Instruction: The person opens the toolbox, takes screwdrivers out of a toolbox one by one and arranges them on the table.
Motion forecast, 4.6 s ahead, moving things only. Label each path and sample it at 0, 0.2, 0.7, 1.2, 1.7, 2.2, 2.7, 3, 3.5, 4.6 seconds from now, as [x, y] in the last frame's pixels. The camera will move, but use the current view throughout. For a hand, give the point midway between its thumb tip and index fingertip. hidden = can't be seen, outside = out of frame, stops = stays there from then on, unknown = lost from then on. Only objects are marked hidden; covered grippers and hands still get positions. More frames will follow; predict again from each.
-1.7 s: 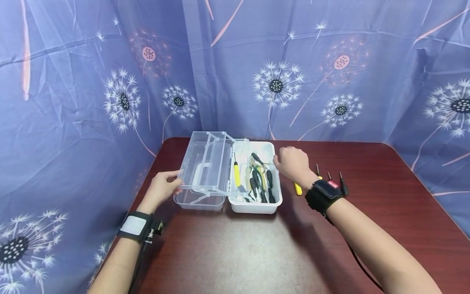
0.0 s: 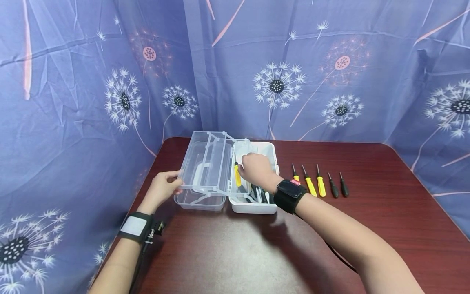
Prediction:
yellow-handled screwdriver: [236, 171] [237, 171] [236, 171] [237, 167] [239, 168] [239, 168] [239, 167] [239, 166] [243, 164] [263, 162]
right hand: [247, 169] [244, 170] [241, 172] [242, 171] [243, 170] [243, 169] [244, 168] [244, 167] [248, 166] [267, 164]

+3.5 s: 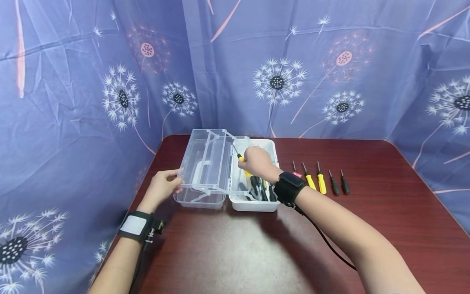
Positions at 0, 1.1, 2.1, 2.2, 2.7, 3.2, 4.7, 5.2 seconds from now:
yellow-handled screwdriver: [243, 162] [263, 160] [286, 162] [289, 163] [299, 162] [310, 162] [336, 166] [349, 169]
right hand: [248, 164] [268, 163] [290, 164] [294, 164] [304, 165] [316, 166] [342, 170] [354, 173]

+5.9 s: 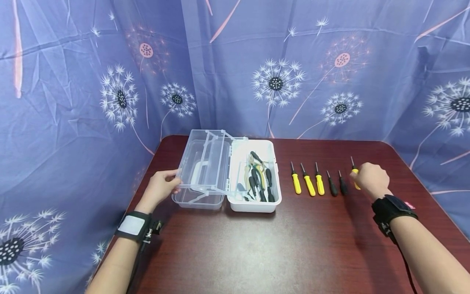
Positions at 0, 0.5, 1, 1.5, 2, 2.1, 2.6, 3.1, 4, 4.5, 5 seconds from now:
yellow-handled screwdriver: [355, 175] [355, 179] [355, 182] [353, 185] stops
right hand: [360, 180] [359, 183] [358, 186] [357, 188] [356, 189] [356, 189] [356, 191] [358, 186] [310, 174] [286, 183] [279, 190]

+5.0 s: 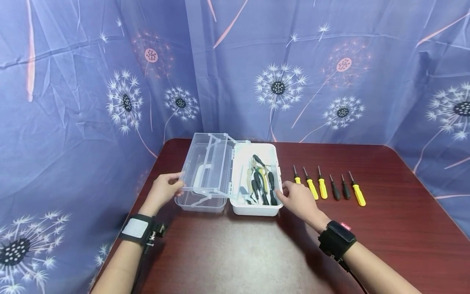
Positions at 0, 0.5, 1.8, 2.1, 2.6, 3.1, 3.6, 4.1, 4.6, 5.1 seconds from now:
white plastic toolbox with clear lid: [239, 178] [239, 178] [238, 177] [239, 177] [240, 176] [241, 175] [244, 174] [247, 174] [251, 173] [255, 174]
left hand: [184, 178] [186, 177] [182, 185] [184, 180] [184, 167] [189, 162] [196, 153] [211, 150] [224, 151] [243, 152]

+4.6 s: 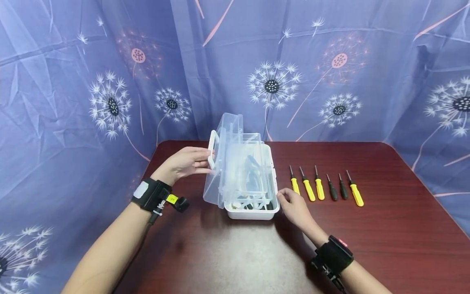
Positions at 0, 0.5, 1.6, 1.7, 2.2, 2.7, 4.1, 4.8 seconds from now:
white plastic toolbox with clear lid: [245, 176] [249, 177] stops
left hand: [215, 154] [236, 155] [260, 165] [261, 165] [262, 173] [266, 181] [234, 166] [235, 166]
right hand: [280, 195] [282, 197] [283, 200] [283, 200] [284, 200] [283, 200] [273, 174] [287, 174]

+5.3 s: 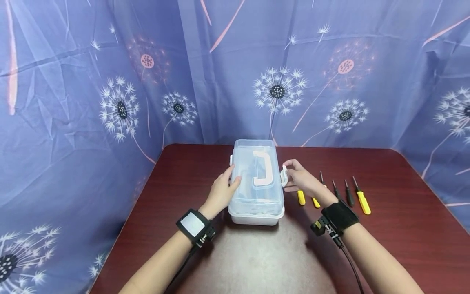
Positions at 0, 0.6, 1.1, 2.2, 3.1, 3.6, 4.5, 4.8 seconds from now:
white plastic toolbox with clear lid: [256, 182] [256, 182] [256, 183] [256, 182] [254, 182] [241, 180] [214, 173] [209, 172]
left hand: [239, 170] [239, 171] [240, 171] [240, 171] [238, 175] [225, 171] [198, 166] [193, 164]
right hand: [289, 169] [285, 172] [283, 177] [282, 178] [277, 177] [263, 174] [235, 167] [230, 166]

